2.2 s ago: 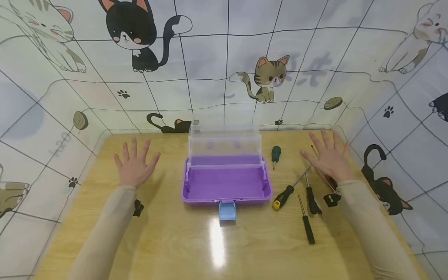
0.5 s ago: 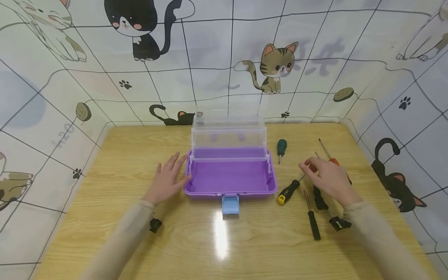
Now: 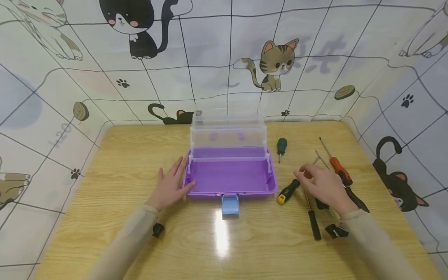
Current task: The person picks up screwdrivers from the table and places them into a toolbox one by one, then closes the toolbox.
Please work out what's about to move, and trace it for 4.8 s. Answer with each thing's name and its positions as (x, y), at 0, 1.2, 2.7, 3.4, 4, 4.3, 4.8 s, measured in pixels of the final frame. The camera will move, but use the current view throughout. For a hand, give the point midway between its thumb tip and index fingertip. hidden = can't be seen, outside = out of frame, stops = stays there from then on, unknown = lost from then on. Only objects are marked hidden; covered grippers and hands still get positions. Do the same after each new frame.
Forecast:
black and yellow flathead screwdriver: (293, 185) (295, 183) (304, 182) (308, 173) (306, 163) (306, 160) (305, 155)
right hand: (299, 174) (293, 193) (306, 196) (316, 185) (315, 177) (314, 175) (316, 170)

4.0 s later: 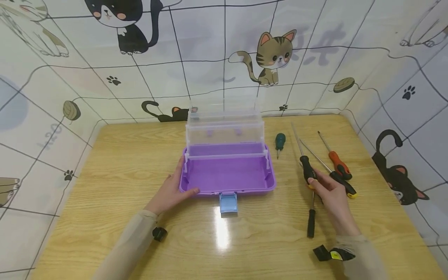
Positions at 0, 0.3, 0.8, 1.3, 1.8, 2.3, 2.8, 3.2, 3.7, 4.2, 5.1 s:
black and yellow flathead screwdriver: (305, 159) (305, 156) (303, 152) (300, 150) (290, 149) (282, 152) (276, 155) (268, 162) (260, 167) (249, 171) (237, 171)
right hand: (314, 173) (313, 171) (315, 167) (317, 163) (314, 159) (306, 160) (300, 162) (292, 166) (285, 169) (273, 171) (257, 173)

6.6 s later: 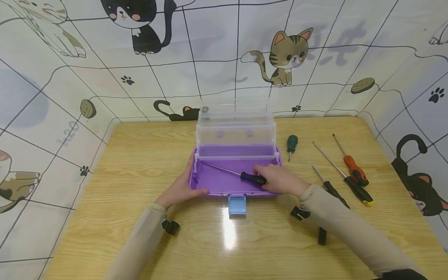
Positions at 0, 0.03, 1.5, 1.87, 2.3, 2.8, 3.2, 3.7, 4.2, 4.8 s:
right hand: (262, 183) (262, 183) (268, 173) (270, 171) (276, 168) (285, 166) (292, 166) (310, 166) (324, 168) (338, 176)

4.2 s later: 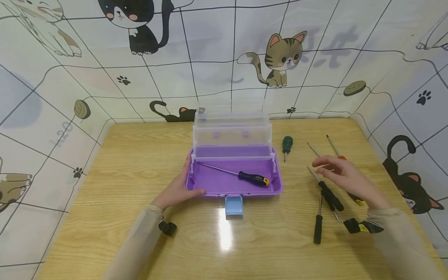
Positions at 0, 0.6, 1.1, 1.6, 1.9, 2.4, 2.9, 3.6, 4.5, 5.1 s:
black and yellow long screwdriver: (352, 196) (352, 196) (352, 196) (352, 196) (352, 196) (339, 180) (337, 179) (334, 177) (329, 168) (324, 166)
right hand: (318, 168) (332, 175) (347, 181) (354, 182) (358, 185) (355, 188) (350, 192) (351, 190) (350, 184) (348, 181)

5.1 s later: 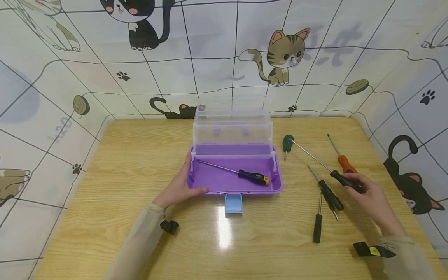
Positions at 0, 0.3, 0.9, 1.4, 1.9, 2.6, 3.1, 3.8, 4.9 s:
black and yellow long screwdriver: (335, 174) (335, 172) (334, 167) (335, 165) (334, 163) (330, 166) (325, 167) (312, 168) (297, 171)
right hand: (348, 181) (348, 180) (348, 174) (350, 172) (349, 171) (346, 173) (340, 174) (327, 175) (312, 175)

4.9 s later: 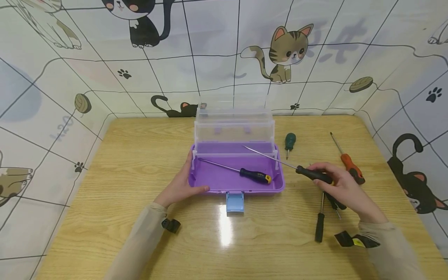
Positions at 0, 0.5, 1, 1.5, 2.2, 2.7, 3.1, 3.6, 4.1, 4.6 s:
black and yellow long screwdriver: (300, 170) (293, 171) (286, 172) (278, 172) (262, 172) (248, 176) (246, 179) (244, 180) (249, 186) (249, 186)
right hand: (315, 174) (308, 175) (300, 175) (291, 174) (275, 176) (262, 179) (259, 181) stops

